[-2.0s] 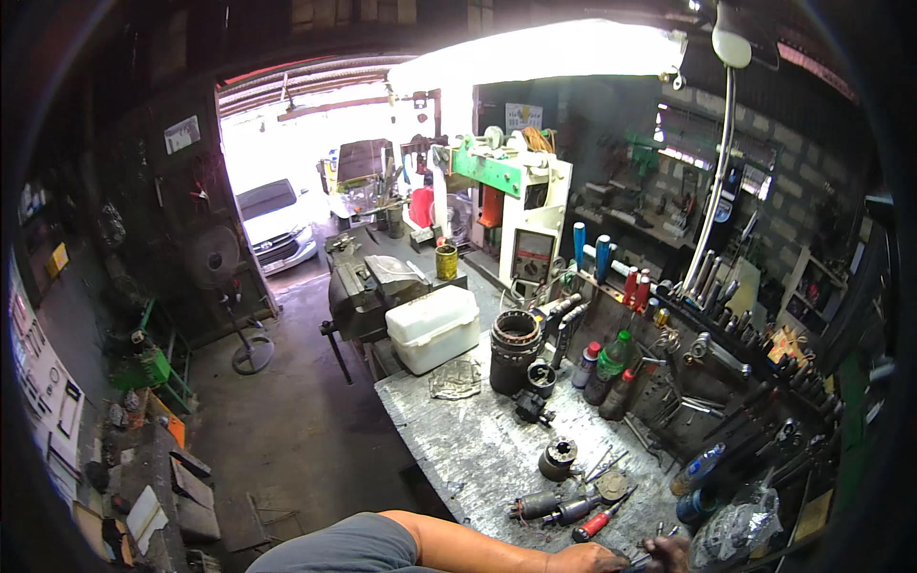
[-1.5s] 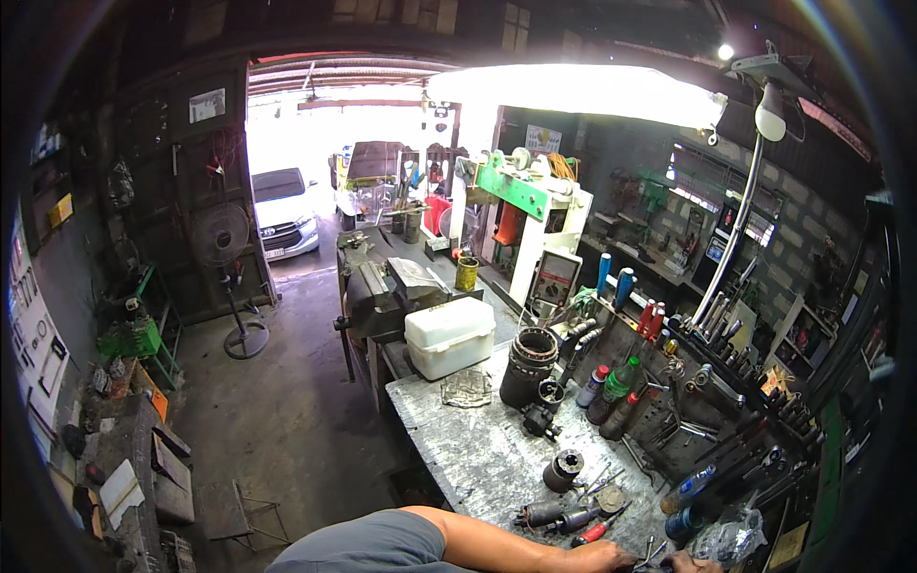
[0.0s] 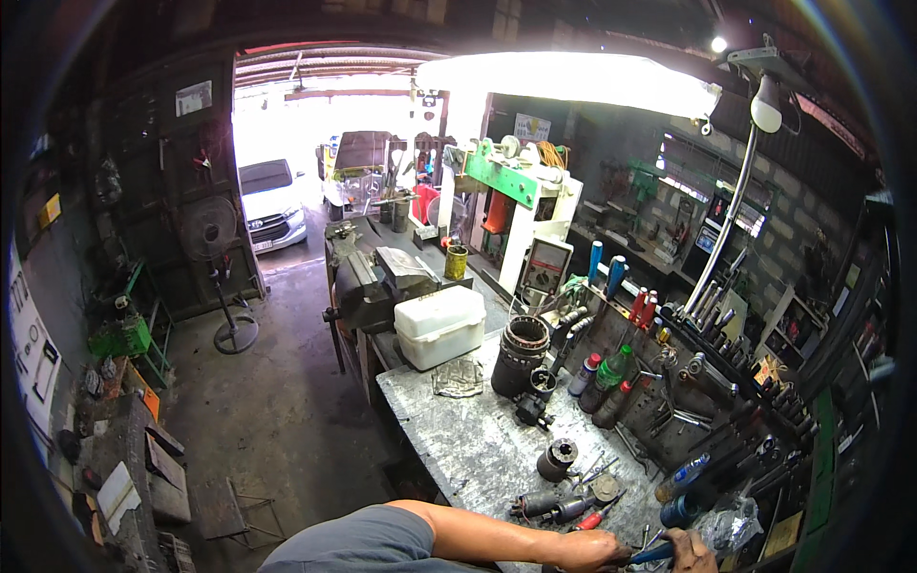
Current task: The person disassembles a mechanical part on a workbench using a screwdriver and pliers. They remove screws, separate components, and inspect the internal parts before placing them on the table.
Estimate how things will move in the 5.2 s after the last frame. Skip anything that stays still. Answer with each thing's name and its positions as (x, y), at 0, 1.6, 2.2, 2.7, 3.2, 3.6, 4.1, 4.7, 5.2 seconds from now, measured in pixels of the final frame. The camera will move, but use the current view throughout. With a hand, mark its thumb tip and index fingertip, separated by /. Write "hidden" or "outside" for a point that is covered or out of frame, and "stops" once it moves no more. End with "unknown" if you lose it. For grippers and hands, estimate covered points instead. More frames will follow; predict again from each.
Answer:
blue-handled screwdriver: (652, 553) outside outside outside (675, 551) (665, 543) (666, 561) (646, 540) (667, 548)
claw hammer with blue grip: hidden outside outside outside outside outside outside outside (731, 524)
left hand: (608, 572)/(611, 563) (590, 567)/(600, 565) (599, 559)/(612, 560) (581, 459)/(583, 459) (600, 541)/(611, 536) (608, 537)/(626, 526) (681, 546)/(681, 550) (649, 558)/(658, 553) (657, 566)/(664, 562)
right hand: (658, 561)/(669, 537) outside outside outside (672, 539)/(668, 529) (660, 522)/(662, 524) outside/(658, 568) outside (703, 547)/(709, 541)

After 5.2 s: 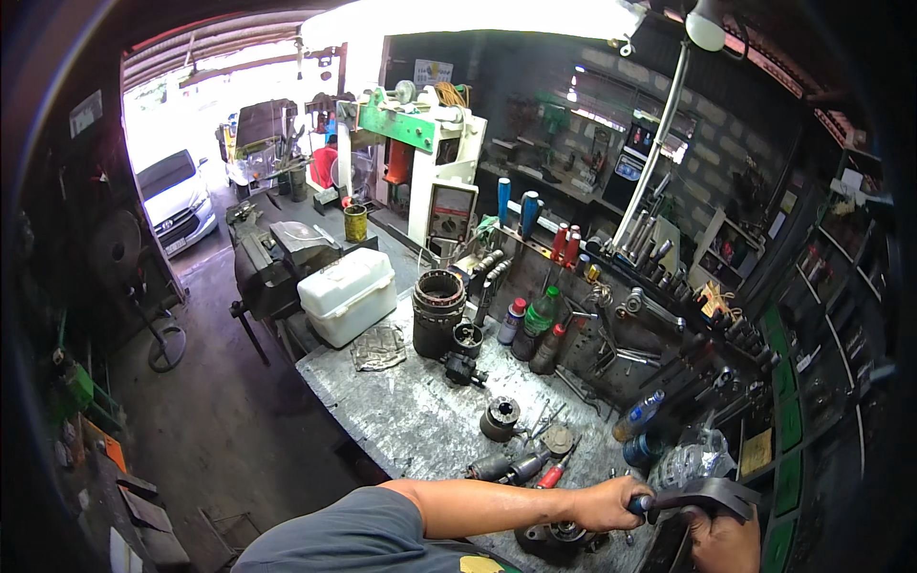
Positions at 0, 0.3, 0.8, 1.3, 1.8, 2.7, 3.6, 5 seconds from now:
blue-handled screwdriver: (639, 504) (642, 501) (640, 497) (636, 497) (627, 500) (625, 506) (621, 489) (622, 498)
claw hammer with blue grip: (709, 513) (715, 508) (701, 503) (701, 509) (608, 556) hidden outside outside
left hand: (633, 525)/(640, 518) (636, 520)/(647, 514) (635, 518)/(646, 509) (635, 517)/(641, 511) (625, 520)/(637, 507) (552, 548)/(563, 496) (576, 510)/(587, 496) (569, 513)/(579, 494)
right hand: (679, 512)/(684, 502) (712, 503)/(715, 489) (693, 504)/(698, 490) (690, 510)/(692, 501) (604, 550)/(614, 541) (615, 510)/(603, 503) (609, 504)/(628, 468) (614, 505)/(629, 470)

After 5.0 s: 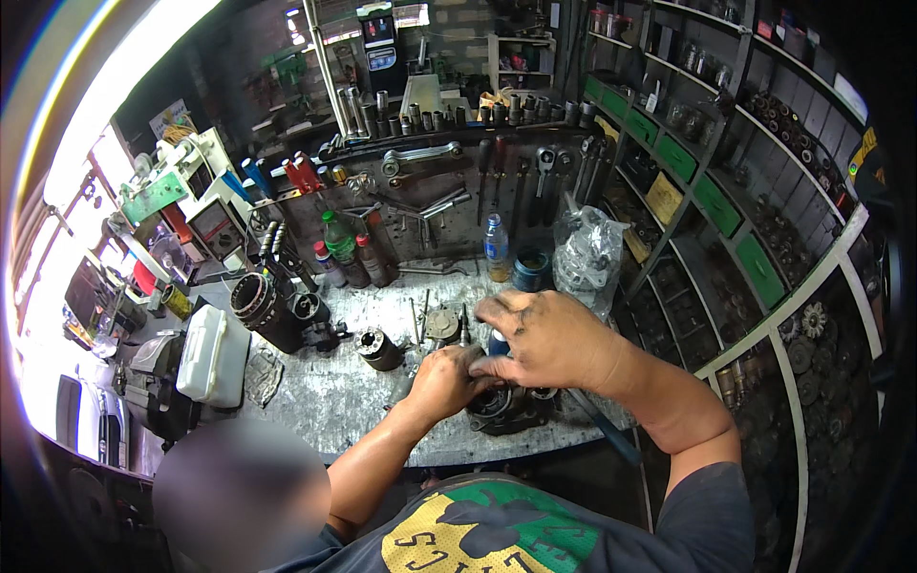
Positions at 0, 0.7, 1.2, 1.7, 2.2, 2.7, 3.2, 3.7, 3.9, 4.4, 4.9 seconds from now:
blue-handled screwdriver: (497, 345) (511, 364) (632, 274) (636, 358) (584, 370) (518, 348) (546, 363) (563, 366) (557, 362) (559, 372) (559, 383)
left hand: (490, 384)/(484, 361) (489, 385)/(490, 370) (498, 377)/(488, 367) (401, 308)/(399, 305) (420, 315)/(420, 300) (498, 403)/(480, 368) (489, 391)/(479, 376) (472, 400)/(467, 384) (473, 399)/(462, 383) (468, 396)/(461, 383) (449, 397)/(421, 355)
right hand: (495, 357)/(481, 316) (513, 365)/(513, 326) (660, 278)/(658, 262) (657, 377)/(650, 377) (598, 388)/(607, 379) (534, 354)/(535, 349) (563, 367)/(563, 362) (568, 367)/(572, 357) (559, 367)/(562, 354) (568, 374)/(574, 362) (567, 390)/(572, 381)

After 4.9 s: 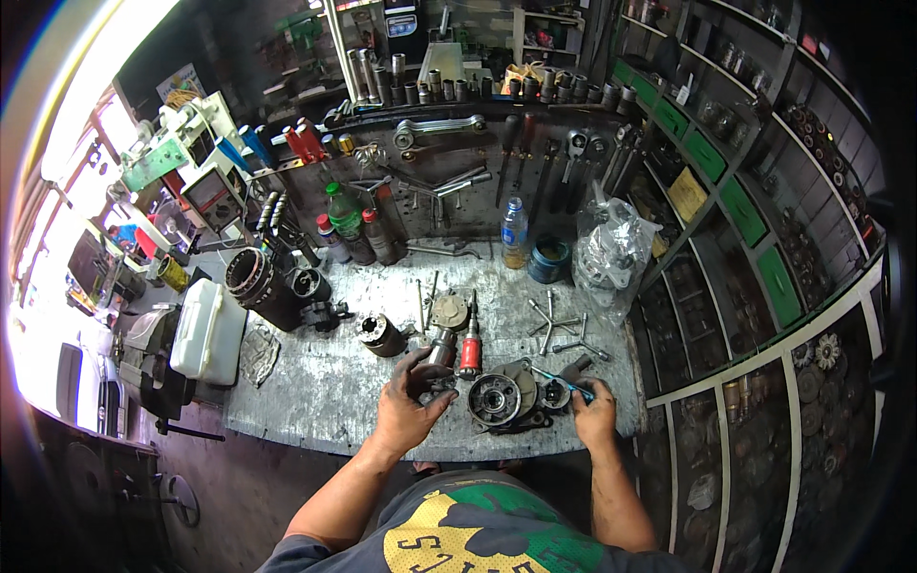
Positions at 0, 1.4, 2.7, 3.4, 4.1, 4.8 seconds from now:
blue-handled screwdriver: (567, 384) (566, 385) (566, 386) (568, 388) (537, 340) (503, 359)
left hand: (453, 396)/(426, 349) (425, 406)/(394, 365) (420, 406)/(415, 397) (418, 406)/(412, 397) (410, 303)/(410, 295) (454, 366)/(444, 335)
right hand: (575, 392)/(581, 382) (574, 394)/(580, 382) (574, 393)/(581, 382) (573, 397)/(579, 383) (552, 357)/(555, 337) (571, 409)/(582, 381)

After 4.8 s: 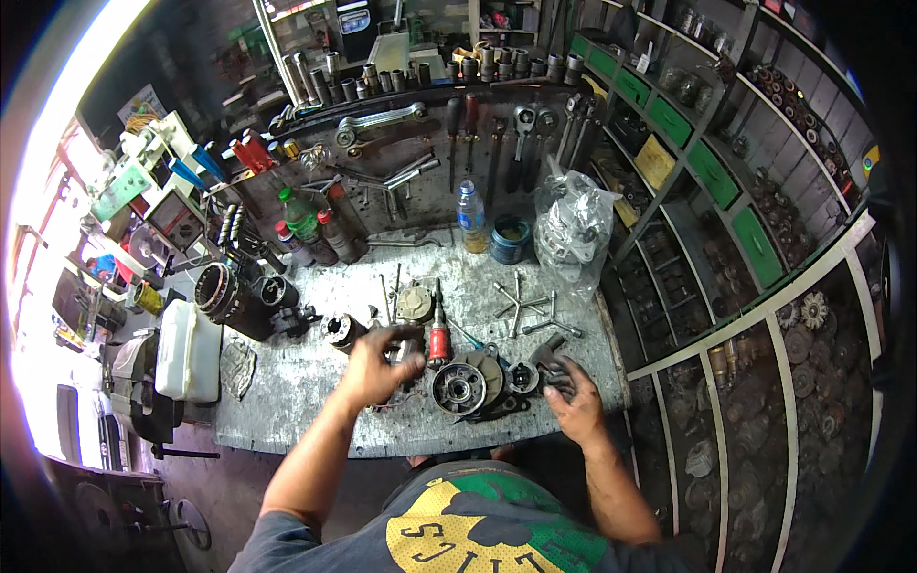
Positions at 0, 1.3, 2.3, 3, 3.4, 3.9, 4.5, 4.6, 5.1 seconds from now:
grey metal starter motor housing: (479, 387) (478, 386) (475, 392) (452, 372) (416, 356) (439, 365) (467, 392) stops
left hand: (420, 358)/(408, 328) (447, 399)/(439, 380) (466, 430)/(438, 362) (429, 382)/(423, 346) (374, 365)/(404, 345) (406, 377)/(415, 352) (459, 416)/(432, 364) (468, 424)/(435, 366) (458, 417)/(437, 363)
right hand: (546, 390)/(555, 361) (515, 388)/(520, 353) (499, 415)/(513, 372) (488, 394)/(499, 339) (478, 399)/(485, 360) (475, 397)/(481, 369) (512, 404)/(497, 383) (511, 413)/(498, 384) (514, 406)/(505, 392)

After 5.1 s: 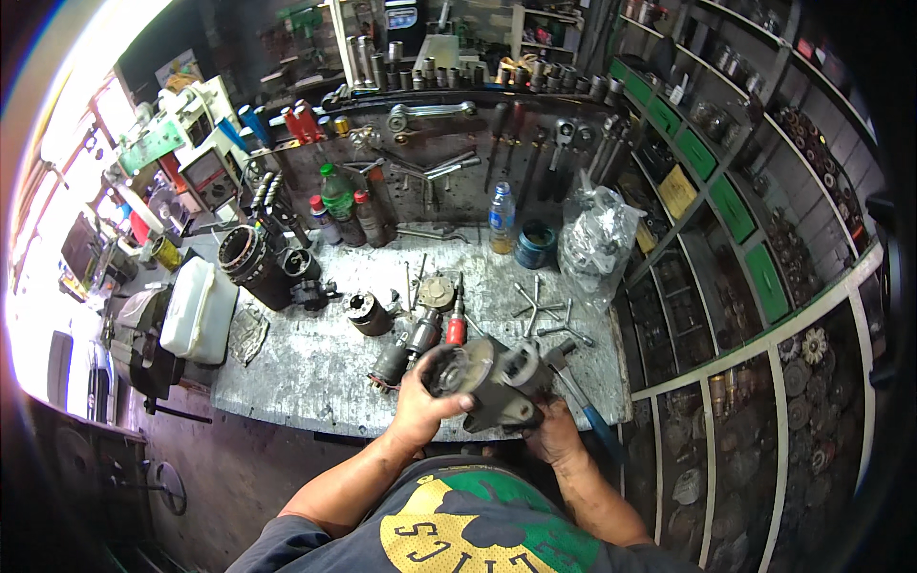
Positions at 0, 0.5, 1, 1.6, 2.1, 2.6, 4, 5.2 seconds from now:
grey metal starter motor housing: (487, 384) (463, 360) (463, 362) (470, 366) (487, 374) (487, 375) (483, 380) (493, 378)
left hand: (473, 400)/(456, 348) (417, 366)/(438, 347) (417, 364)/(441, 350) (456, 378)/(434, 338) (472, 380)/(452, 338) (419, 333)/(420, 312) (391, 386)/(374, 357) (491, 397)/(479, 339)
right hand: (523, 401)/(516, 387) (505, 394)/(514, 379) (498, 398)/(510, 372) (515, 390)/(525, 367) (526, 395)/(533, 372) (534, 392)/(541, 371) (545, 318)/(551, 287) (529, 313)/(531, 302)

